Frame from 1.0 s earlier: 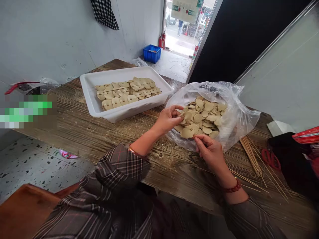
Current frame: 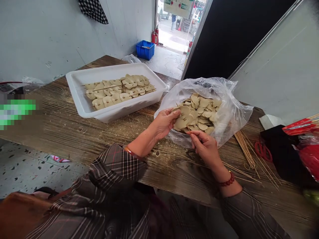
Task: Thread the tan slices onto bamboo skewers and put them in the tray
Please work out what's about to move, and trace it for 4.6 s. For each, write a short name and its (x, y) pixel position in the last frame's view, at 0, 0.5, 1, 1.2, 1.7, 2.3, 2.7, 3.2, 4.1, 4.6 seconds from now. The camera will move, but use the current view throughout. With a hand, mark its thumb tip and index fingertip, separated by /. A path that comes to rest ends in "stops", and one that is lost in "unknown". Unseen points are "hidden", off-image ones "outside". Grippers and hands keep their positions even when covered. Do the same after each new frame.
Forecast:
bamboo skewer with tan slices: (182, 125) (185, 126) (189, 126) (202, 118) (203, 117) (208, 114) (208, 114) (202, 118) (186, 126) (186, 127)
tan slice: (183, 112) (187, 115) (190, 119) (203, 111) (204, 110) (210, 108) (210, 108) (203, 111) (184, 121) (184, 122)
tan slice: hidden hidden hidden hidden hidden hidden hidden (184, 112) (171, 102) (173, 103)
left hand: (184, 112)/(185, 112) (190, 116)/(190, 116) (192, 119)/(193, 119) (182, 110)/(182, 110) (179, 117)/(182, 114) (192, 115)/(190, 115) (194, 115)/(195, 117) (181, 112)/(180, 109) (171, 101)/(169, 100) (175, 105)/(172, 103)
right hand: (191, 135)/(186, 136) (190, 134)/(186, 136) (193, 132)/(191, 136) (206, 127)/(203, 128) (206, 126)/(203, 128) (212, 125)/(208, 125) (212, 124)/(208, 125) (207, 128)/(203, 128) (192, 136)/(190, 137) (192, 136)/(190, 139)

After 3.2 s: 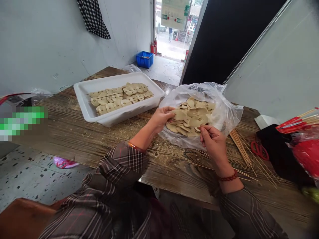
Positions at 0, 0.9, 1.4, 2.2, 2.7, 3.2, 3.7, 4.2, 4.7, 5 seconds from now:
bamboo skewer with tan slices: (196, 119) (182, 128) (182, 128) (183, 127) (184, 127) (183, 128) (183, 126) (182, 127) (180, 126) (178, 125)
tan slice: (196, 113) (180, 123) (180, 124) (181, 122) (181, 123) (181, 123) (181, 122) (180, 122) hidden hidden
tan slice: (179, 114) (167, 106) (169, 106) (171, 106) (172, 106) (173, 108) (177, 110) stops
left hand: (176, 115)/(176, 112) (167, 105)/(165, 104) (171, 108)/(168, 107) (169, 106)/(166, 105) (170, 108)/(168, 107) (173, 107)/(168, 107) (177, 112)/(172, 111) (177, 109)/(179, 109) (177, 110)/(178, 110) (178, 111)/(179, 112)
right hand: (200, 128)/(198, 129) (188, 137)/(186, 138) (188, 137)/(186, 140) (189, 136)/(187, 137) (190, 136)/(187, 137) (188, 136)/(186, 138) (188, 135)/(186, 138) (187, 136)/(185, 137) stops

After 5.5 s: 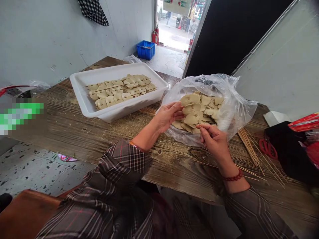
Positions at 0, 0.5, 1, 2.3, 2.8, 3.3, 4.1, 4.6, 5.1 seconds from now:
bamboo skewer with tan slices: (193, 114) (188, 117) (190, 118) (195, 116) (210, 111) (215, 109) (194, 119) (185, 122) (186, 122)
tan slice: (190, 100) (182, 103) (184, 102) (193, 105) (210, 96) (216, 95) (190, 106) (180, 113) (181, 113)
tan slice: hidden hidden hidden hidden hidden hidden (174, 102) (167, 96) (170, 98)
left hand: (184, 103)/(185, 106) (189, 108)/(190, 107) (196, 116)/(196, 116) (189, 107)/(189, 106) (184, 104)/(183, 105) (189, 113)/(189, 110) (173, 101)/(171, 99) (165, 96)/(161, 94) (169, 97)/(164, 97)
right hand: (200, 129)/(196, 127) (194, 131)/(190, 132) (195, 131)/(192, 135) (200, 129)/(197, 133) (214, 124)/(209, 125) (217, 121)/(212, 122) (201, 130)/(197, 132) (194, 135)/(191, 137) (193, 135)/(191, 138)

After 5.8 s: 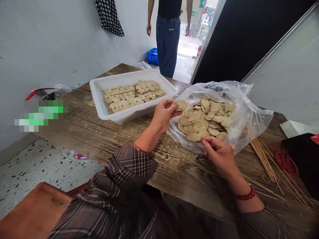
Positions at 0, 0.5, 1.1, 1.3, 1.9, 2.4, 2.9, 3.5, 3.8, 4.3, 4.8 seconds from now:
bamboo skewer with tan slices: (195, 127) (194, 127) (195, 126) (194, 126) (194, 126) (195, 124) (195, 123) (189, 125) (189, 123) (189, 124) (192, 122)
tan slice: (180, 105) (181, 106) (182, 106) (182, 106) (187, 109) (187, 110) (188, 110) (182, 110) (183, 111) (184, 112) (186, 112)
left hand: (179, 104)/(176, 104) (176, 103)/(174, 104) (180, 104)/(176, 104) (181, 104)/(176, 105) (188, 110)/(181, 109) (190, 111)/(184, 112) (189, 111)/(183, 109) (187, 108)/(189, 109) (188, 106)/(190, 106) (189, 108)/(192, 109) (183, 108)/(191, 108)
right hand: (202, 141)/(199, 144) (202, 142)/(198, 144) (202, 141)/(198, 143) (202, 141)/(198, 142) (201, 140)/(197, 142) (203, 139)/(198, 140) (203, 139)/(198, 142) (198, 141)/(193, 141) (197, 141)/(191, 142) (197, 140)/(192, 141) (200, 140)/(196, 139)

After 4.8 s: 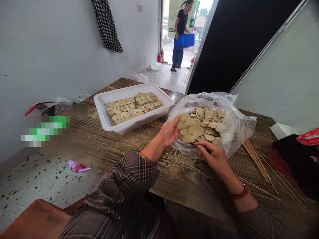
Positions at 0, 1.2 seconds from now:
bamboo skewer with tan slices: (190, 129) (161, 106)
tan slice: (184, 120) (150, 94)
left hand: (180, 117)/(188, 117) (181, 119)/(187, 124)
right hand: (198, 146)/(195, 145) (172, 120)/(173, 119)

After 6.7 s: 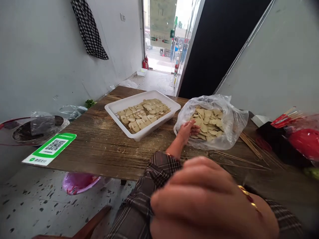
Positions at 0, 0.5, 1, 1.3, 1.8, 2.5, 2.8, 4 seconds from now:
left hand: (194, 120)/(197, 123) (195, 115)/(198, 119) (196, 114)/(198, 119) (197, 115)/(199, 119) (198, 117)/(199, 121) (195, 124)/(196, 122) (194, 126)/(196, 123) (201, 128)/(199, 130)

